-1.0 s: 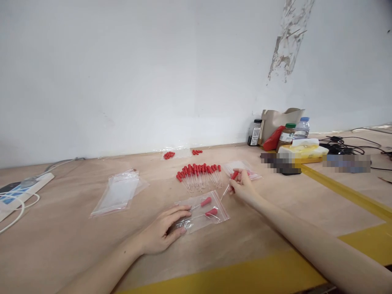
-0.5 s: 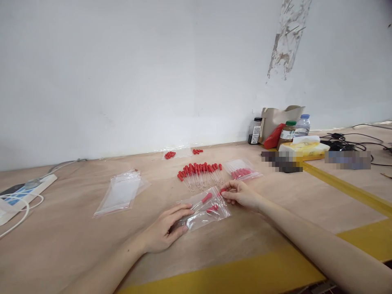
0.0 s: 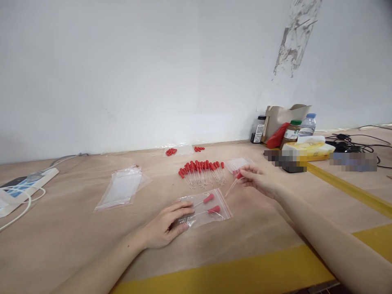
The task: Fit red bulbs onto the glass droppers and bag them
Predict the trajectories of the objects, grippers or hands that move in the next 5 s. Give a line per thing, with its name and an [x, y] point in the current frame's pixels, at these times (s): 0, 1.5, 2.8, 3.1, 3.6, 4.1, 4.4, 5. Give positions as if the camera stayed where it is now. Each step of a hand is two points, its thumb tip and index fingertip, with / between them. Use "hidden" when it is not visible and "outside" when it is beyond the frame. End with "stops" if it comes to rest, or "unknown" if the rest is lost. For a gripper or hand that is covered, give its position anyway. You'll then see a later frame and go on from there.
glass dropper with red bulb: [233, 185] [215, 200] [201, 204] [201, 204] [201, 204] hidden hidden hidden
glass dropper with red bulb: [224, 171] [224, 171] [228, 168] [231, 181] [228, 183] [227, 186] [225, 188] [213, 202]
right hand: [238, 173]/[241, 174] [224, 201]/[223, 197] [225, 167]/[226, 161] [230, 179]/[235, 166] [226, 180]/[235, 171] [226, 182]/[236, 175] [225, 183]/[234, 179] [219, 202]/[218, 199]

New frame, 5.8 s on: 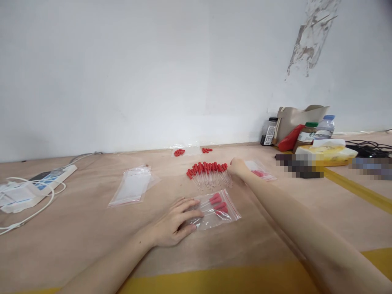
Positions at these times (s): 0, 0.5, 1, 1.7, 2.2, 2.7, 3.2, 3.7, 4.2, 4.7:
clear zip bag: [214, 210] [214, 210] [214, 210] [212, 210] [212, 211] [212, 212] [212, 214] [213, 214] [214, 216] [223, 205]
glass dropper with red bulb: [232, 170] [237, 170] [237, 186] [225, 205] [215, 209] hidden hidden hidden hidden hidden
left hand: [195, 227]/[205, 216] [195, 227]/[206, 212] [195, 226]/[205, 212] [195, 227]/[205, 208] [196, 227]/[205, 207] [196, 230]/[204, 206] [196, 233]/[204, 205] [196, 234]/[206, 209] [197, 235]/[207, 210] [191, 221]/[199, 199]
right hand: [228, 168]/[227, 167] [231, 164]/[233, 153] [233, 183]/[238, 174] [230, 204]/[232, 203] [227, 208]/[228, 204] [227, 209]/[228, 201] [225, 211]/[223, 203] [225, 206]/[224, 209] [225, 191]/[232, 199] [231, 186]/[229, 190]

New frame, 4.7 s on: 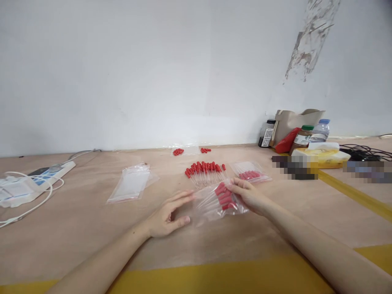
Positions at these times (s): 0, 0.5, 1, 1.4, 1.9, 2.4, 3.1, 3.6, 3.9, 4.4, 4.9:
clear zip bag: [219, 202] [242, 172] stops
clear zip bag: [130, 184] [129, 183] [129, 183] [189, 200] [194, 210] [198, 227] [197, 216] [198, 211] stops
glass dropper with red bulb: hidden hidden hidden [224, 173] [224, 172] [232, 165] [235, 190] [229, 191] [230, 190] [226, 193] [211, 209]
left hand: [189, 218]/[196, 197] [141, 184]/[132, 183] [137, 184]/[138, 189] [182, 211]/[192, 201] [184, 225]/[196, 217] [185, 236]/[206, 230] [195, 228]/[200, 212] [197, 225]/[203, 209] [197, 225]/[203, 209] [200, 222]/[204, 207] [201, 219]/[206, 206]
right hand: [228, 185]/[226, 189] [245, 169]/[250, 170] [245, 172]/[247, 170] [225, 167]/[226, 166] [222, 170]/[223, 167] [229, 162]/[227, 161] [235, 183]/[236, 175] [230, 184]/[237, 177] [231, 184]/[237, 176] [226, 190]/[232, 185] [218, 212]/[218, 207]

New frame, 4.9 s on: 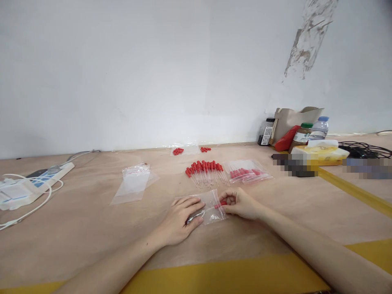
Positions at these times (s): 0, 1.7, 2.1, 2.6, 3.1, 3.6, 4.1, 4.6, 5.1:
clear zip bag: [202, 209] [208, 207] stops
glass dropper with red bulb: hidden [222, 171] [234, 184] [221, 201] [211, 204] [211, 209] stops
glass dropper with red bulb: hidden hidden hidden hidden [221, 173] [220, 173] [224, 169] [238, 183] [221, 200]
left hand: [202, 218]/[207, 205] [194, 220]/[203, 211] [194, 219]/[204, 211] [195, 220]/[202, 203] [195, 220]/[202, 203] [194, 220]/[203, 211] [194, 221]/[202, 212] [194, 220]/[203, 205] [194, 220]/[202, 203]
right hand: [219, 211]/[219, 206] [218, 168]/[219, 165] [235, 179]/[237, 169] [228, 202]/[227, 199] [222, 205]/[226, 208] [222, 170]/[223, 171] [222, 167]/[224, 171] [234, 180]/[244, 170] [227, 200]/[229, 196]

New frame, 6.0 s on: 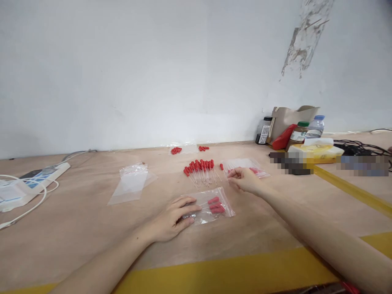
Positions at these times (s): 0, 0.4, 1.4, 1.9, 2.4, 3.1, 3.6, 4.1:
glass dropper with red bulb: [223, 172] [221, 171] [218, 199] [208, 205] hidden hidden hidden hidden
glass dropper with red bulb: hidden hidden hidden hidden [214, 169] [222, 168] [233, 182] [223, 191]
right hand: [229, 180]/[229, 179] [221, 170]/[221, 167] [225, 196]/[226, 194] [220, 199]/[216, 199] [222, 176]/[223, 173] [220, 172]/[225, 159] [227, 183]/[238, 170] [223, 191]/[228, 188]

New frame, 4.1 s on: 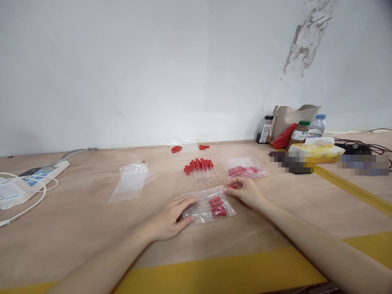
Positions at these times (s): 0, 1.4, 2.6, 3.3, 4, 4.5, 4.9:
clear zip bag: [208, 205] [208, 205] [228, 169] [239, 169] stops
clear zip bag: [129, 184] [129, 184] [129, 184] [126, 183] [203, 205] stops
glass dropper with red bulb: [224, 190] [209, 197] hidden hidden hidden hidden hidden
glass dropper with red bulb: hidden hidden hidden [213, 169] [214, 171] [223, 165] [235, 181]
left hand: [194, 218]/[201, 202] [194, 218]/[202, 204] [168, 188]/[165, 177] [136, 183]/[135, 189] [189, 223]/[201, 209] [189, 223]/[199, 213] [191, 223]/[200, 208]
right hand: [224, 190]/[229, 187] [220, 193]/[222, 191] [243, 162]/[243, 166] [243, 171]/[252, 168] [211, 170]/[211, 166] [219, 167]/[220, 158] [232, 180]/[243, 167]

